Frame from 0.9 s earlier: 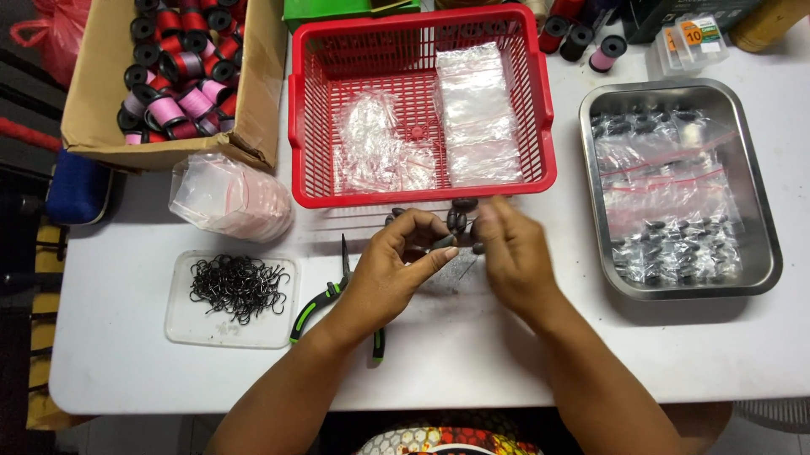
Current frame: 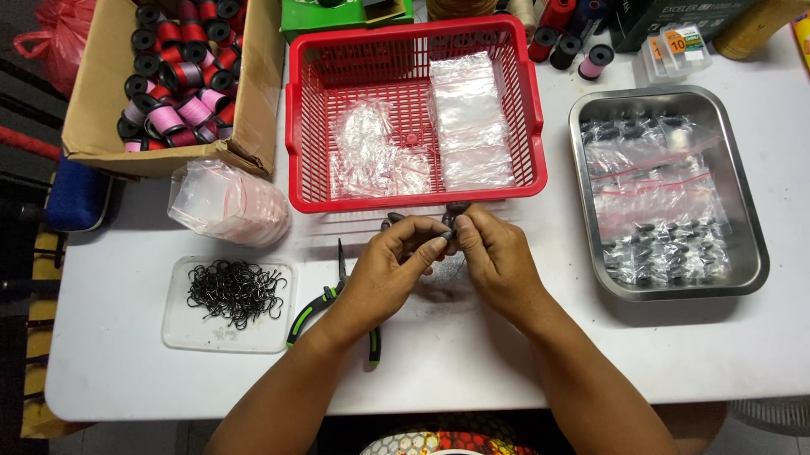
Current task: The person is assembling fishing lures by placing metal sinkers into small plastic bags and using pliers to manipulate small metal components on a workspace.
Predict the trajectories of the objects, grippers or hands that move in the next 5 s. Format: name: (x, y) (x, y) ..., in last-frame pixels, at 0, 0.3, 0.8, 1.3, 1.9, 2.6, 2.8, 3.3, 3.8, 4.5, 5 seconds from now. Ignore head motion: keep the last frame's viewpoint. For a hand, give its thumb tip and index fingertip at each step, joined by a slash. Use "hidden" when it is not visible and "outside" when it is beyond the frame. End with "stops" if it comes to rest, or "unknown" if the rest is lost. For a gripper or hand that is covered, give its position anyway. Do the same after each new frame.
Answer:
left hand: (447, 239)/(452, 229) (452, 249)/(450, 233) (447, 245)/(448, 232) (447, 240)/(460, 238) (449, 253)/(450, 236) (453, 263)/(445, 245) (453, 257)/(453, 242) (445, 242)/(461, 240) (449, 249)/(456, 234) (449, 251)/(449, 235) (452, 257)/(456, 238)
right hand: (460, 215)/(453, 242) (467, 213)/(460, 243) (462, 214)/(457, 240) (471, 211)/(467, 240) (451, 227)/(454, 257) (458, 222)/(454, 253) (482, 207)/(477, 241) (470, 211)/(466, 247) (464, 215)/(462, 249) stops

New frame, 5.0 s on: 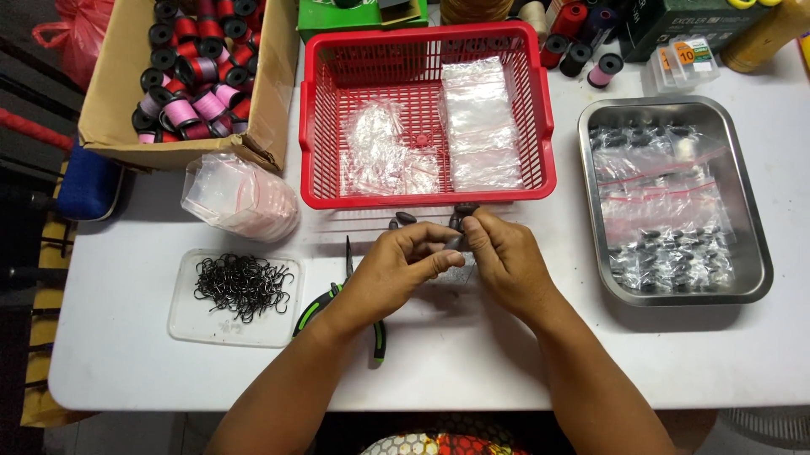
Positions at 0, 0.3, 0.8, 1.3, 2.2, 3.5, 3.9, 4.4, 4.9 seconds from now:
left hand: (462, 256)/(465, 238) (456, 247)/(460, 239) (450, 240)/(466, 240) (452, 245)/(462, 240) (458, 256)/(450, 239) (453, 242)/(461, 238) (446, 236)/(463, 244) (457, 252)/(452, 234) (448, 247)/(454, 235)
right hand: (473, 217)/(469, 248) (466, 222)/(463, 255) (484, 209)/(476, 247) (486, 207)/(478, 245) (456, 226)/(454, 258) (460, 220)/(459, 255) (487, 206)/(482, 243) (471, 217)/(466, 253) (474, 213)/(468, 244)

